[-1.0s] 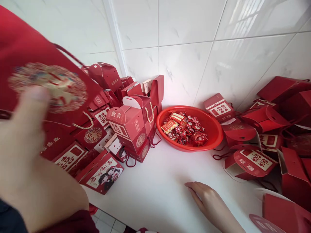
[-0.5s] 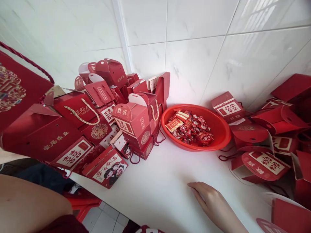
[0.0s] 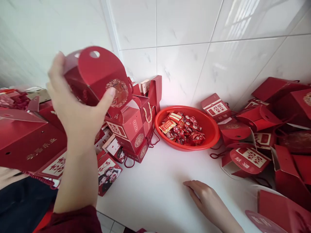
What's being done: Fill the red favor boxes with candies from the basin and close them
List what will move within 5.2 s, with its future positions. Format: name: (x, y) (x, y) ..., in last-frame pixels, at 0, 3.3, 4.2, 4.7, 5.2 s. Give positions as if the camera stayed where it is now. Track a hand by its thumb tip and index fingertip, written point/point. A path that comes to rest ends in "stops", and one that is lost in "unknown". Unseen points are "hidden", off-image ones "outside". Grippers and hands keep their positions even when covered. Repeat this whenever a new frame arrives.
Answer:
red gift box with gold emblem and rounded flaps: (97, 81) (115, 98) stops
red gift box with gold lettering: (29, 144) (12, 128) (25, 136) (33, 141) (33, 141)
left hand: (112, 97)/(60, 55) (29, 138)/outside unknown

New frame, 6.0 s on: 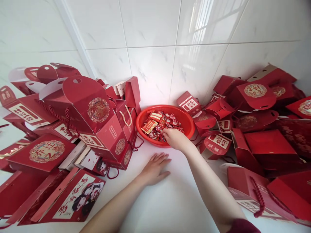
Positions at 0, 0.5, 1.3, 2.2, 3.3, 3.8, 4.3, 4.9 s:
small red favor box with white interior: (250, 193) (250, 193) (250, 193) (247, 182) (162, 174) (164, 184) (164, 179) (171, 174)
left hand: (170, 174)/(173, 160) (169, 175)/(172, 161) (167, 170)/(170, 162) (167, 167)/(172, 159) (154, 152)/(157, 148) (157, 161)/(164, 163) (165, 184)/(171, 166) (154, 168)/(153, 168)
right hand: (165, 134)/(162, 136) (151, 137)/(150, 136) (164, 131)/(164, 134) (248, 191)/(242, 182) (177, 166)/(172, 162) (168, 188)/(163, 177) (169, 182)/(174, 171) (187, 169)/(181, 169)

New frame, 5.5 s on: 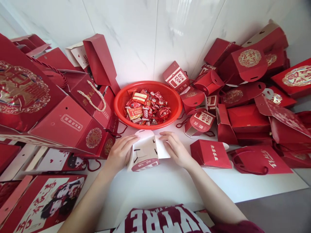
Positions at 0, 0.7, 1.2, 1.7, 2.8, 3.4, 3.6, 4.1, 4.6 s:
small red favor box with white interior: (147, 153) (151, 155) (148, 157) (150, 160) (150, 150) stops
left hand: (131, 147)/(140, 139) (143, 157)/(146, 139) (141, 154)/(146, 142) (139, 150)/(147, 140) (149, 170)/(139, 133) (154, 163)/(145, 139) (154, 164)/(143, 139) (149, 164)/(143, 138) (150, 168)/(142, 133)
right hand: (168, 145)/(160, 140) (169, 149)/(156, 137) (174, 164)/(164, 167) (154, 183)/(151, 141) (153, 170)/(159, 131) (153, 164)/(157, 133) (152, 165)/(157, 134) (152, 165)/(158, 130) (153, 169)/(156, 136)

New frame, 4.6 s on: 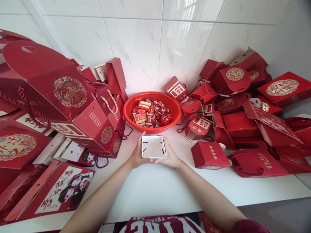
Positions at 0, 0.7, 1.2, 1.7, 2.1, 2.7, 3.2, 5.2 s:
dark red candy with white circles: hidden hidden hidden hidden hidden hidden (152, 116) (152, 153)
left hand: (153, 162)/(147, 133) (154, 160)/(148, 133) (150, 156)/(146, 136) (152, 162)/(148, 136) stops
right hand: (156, 164)/(159, 136) (155, 160)/(158, 134) (168, 150)/(164, 131) (156, 104)/(152, 105) (145, 120)/(146, 118) (150, 123)/(150, 124) (152, 118)/(153, 119) (166, 115)/(164, 116)

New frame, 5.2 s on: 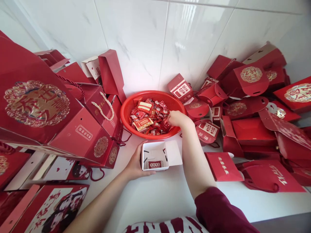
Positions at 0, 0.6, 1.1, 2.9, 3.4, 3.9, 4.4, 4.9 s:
red candy packet with gold character: hidden hidden (155, 123) (152, 155) (152, 159) (157, 158) stops
right hand: (169, 119)/(167, 120) (160, 135)/(159, 133) (156, 127)/(155, 126) (156, 158)/(152, 156) (153, 160)/(152, 161) (162, 122)/(157, 125) (154, 134)/(150, 126) (154, 118)/(158, 118)

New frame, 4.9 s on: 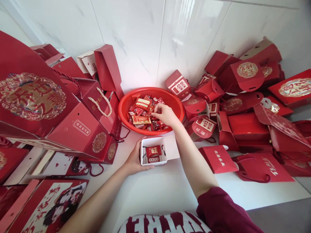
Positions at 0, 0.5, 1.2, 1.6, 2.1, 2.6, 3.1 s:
small red favor box with white interior: (154, 151) (154, 151) (154, 152) (152, 152) (154, 158) (157, 163) (156, 165)
small red wrapped candy: (153, 115) (151, 119) (156, 145) (146, 151) (146, 160) stops
left hand: (154, 168)/(146, 137) (154, 168)/(147, 138) (154, 169)/(146, 138) (153, 168)/(146, 138) (151, 178)/(146, 138) (136, 156)/(140, 150) (143, 157)/(145, 144)
right hand: (152, 114)/(155, 114) (150, 120)/(147, 115) (156, 148)/(155, 150) (153, 146)/(150, 152) (153, 143)/(148, 148) (185, 150)/(184, 150) (174, 171)/(175, 143)

